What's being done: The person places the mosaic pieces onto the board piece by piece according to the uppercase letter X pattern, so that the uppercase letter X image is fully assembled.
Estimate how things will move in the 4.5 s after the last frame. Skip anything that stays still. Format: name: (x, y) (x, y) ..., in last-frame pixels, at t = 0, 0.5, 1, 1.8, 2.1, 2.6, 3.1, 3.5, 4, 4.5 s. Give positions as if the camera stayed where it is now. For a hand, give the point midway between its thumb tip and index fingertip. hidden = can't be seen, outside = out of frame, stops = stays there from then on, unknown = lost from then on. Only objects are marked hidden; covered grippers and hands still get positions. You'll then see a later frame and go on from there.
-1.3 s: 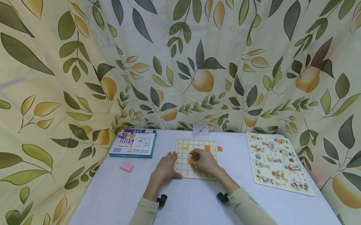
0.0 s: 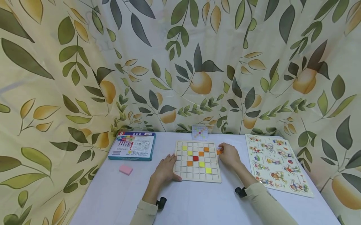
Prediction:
orange square mosaic tile: (219, 152) (220, 152) (211, 153) (193, 162) (188, 167) (183, 168) stops
right hand: (227, 151) (228, 148) (218, 149) (200, 159) (194, 163) (191, 166) (191, 166) (193, 160) (190, 152) unknown

